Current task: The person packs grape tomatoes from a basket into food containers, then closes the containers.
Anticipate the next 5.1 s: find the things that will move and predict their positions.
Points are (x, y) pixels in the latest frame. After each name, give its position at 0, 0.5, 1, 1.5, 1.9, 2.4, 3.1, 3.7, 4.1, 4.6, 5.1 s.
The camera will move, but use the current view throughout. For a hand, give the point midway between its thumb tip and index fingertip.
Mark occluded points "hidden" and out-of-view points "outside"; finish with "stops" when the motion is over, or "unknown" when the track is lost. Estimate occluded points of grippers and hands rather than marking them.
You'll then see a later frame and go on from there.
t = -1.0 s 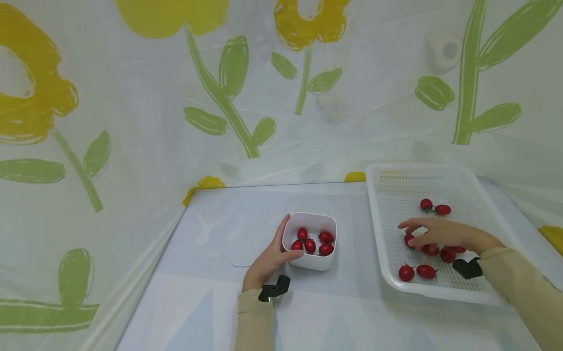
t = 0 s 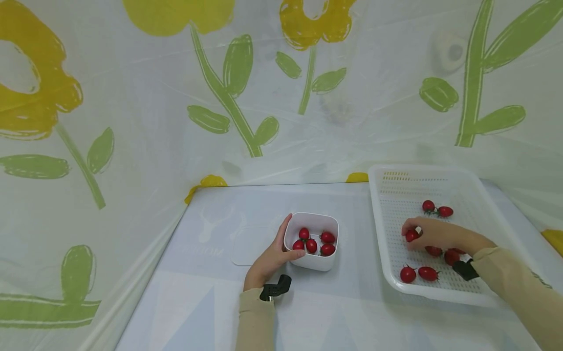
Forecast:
red grape tomato: (412, 236) (404, 223) (395, 209) (381, 204) (356, 206) (337, 214) (325, 221) (318, 236) stops
right hand: (404, 244) (396, 228) (387, 214) (373, 208) (351, 208) (333, 214) (321, 223) (319, 227) (320, 225) (322, 225) (344, 233)

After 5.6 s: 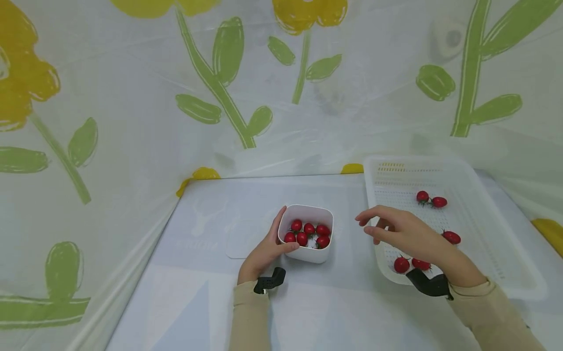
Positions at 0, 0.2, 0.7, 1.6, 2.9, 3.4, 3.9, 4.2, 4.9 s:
red grape tomato: (428, 240) (428, 240) (428, 240) (427, 239) (421, 228) (410, 214) (399, 209) (390, 206) (370, 201)
right hand: (361, 228) (368, 228) (398, 226) (424, 240) (416, 233) (405, 219) (394, 212) (384, 209) (369, 199)

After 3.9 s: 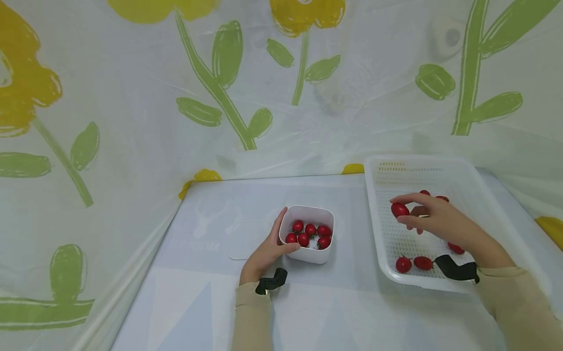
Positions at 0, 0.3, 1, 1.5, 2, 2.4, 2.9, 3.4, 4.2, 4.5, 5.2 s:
red grape tomato: (399, 210) (390, 207) (370, 203) (352, 207) (330, 215) (323, 221) (318, 227) (313, 243) stops
right hand: (394, 213) (384, 209) (369, 200) (350, 206) (327, 217) (320, 222) (315, 229) (316, 229) (329, 225) (346, 220) (380, 233)

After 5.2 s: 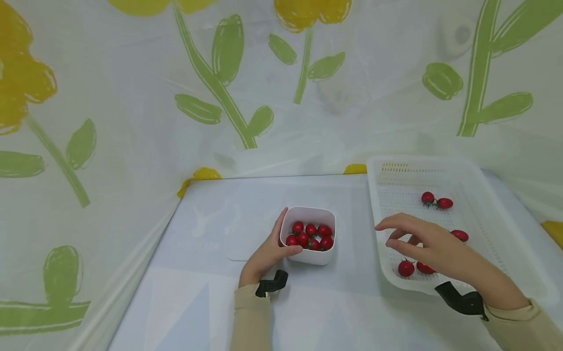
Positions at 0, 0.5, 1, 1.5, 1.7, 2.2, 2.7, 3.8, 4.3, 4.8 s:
red grape tomato: (406, 268) (406, 268) (406, 268) (400, 268) (397, 264) (403, 263) (401, 237) (382, 212) (352, 216) (336, 216)
right hand: (383, 238) (396, 246) (405, 261) (398, 269) (396, 267) (400, 271) (395, 244) (377, 217) (348, 218) (331, 218)

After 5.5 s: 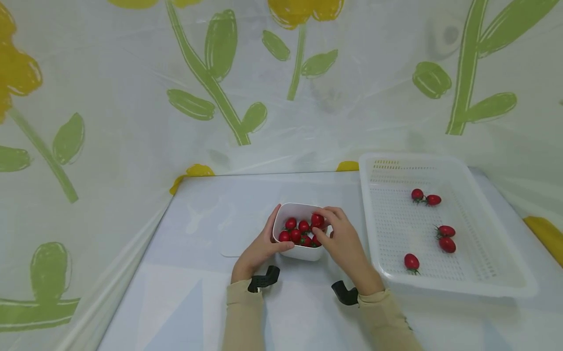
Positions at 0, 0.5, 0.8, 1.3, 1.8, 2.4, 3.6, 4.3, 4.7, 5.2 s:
right hand: (312, 221) (312, 223) (313, 222) (314, 219) (337, 211) (372, 209) (409, 243) (408, 260) (410, 265) (406, 258)

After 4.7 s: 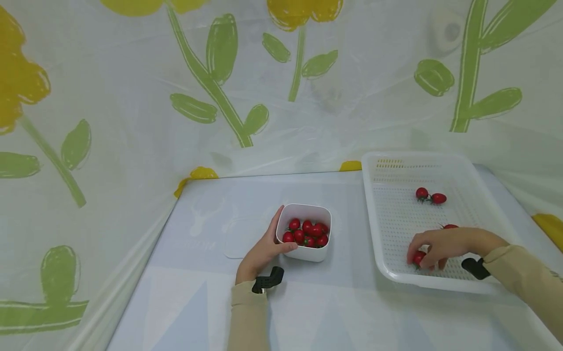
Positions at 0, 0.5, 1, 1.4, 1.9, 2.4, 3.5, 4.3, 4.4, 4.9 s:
red grape tomato: (419, 257) (415, 252) (409, 232) (402, 216) (385, 208) (368, 205) (329, 207) (312, 220) stops
right hand: (415, 264) (411, 257) (404, 236) (397, 219) (382, 210) (366, 205) (325, 207) (307, 220) stops

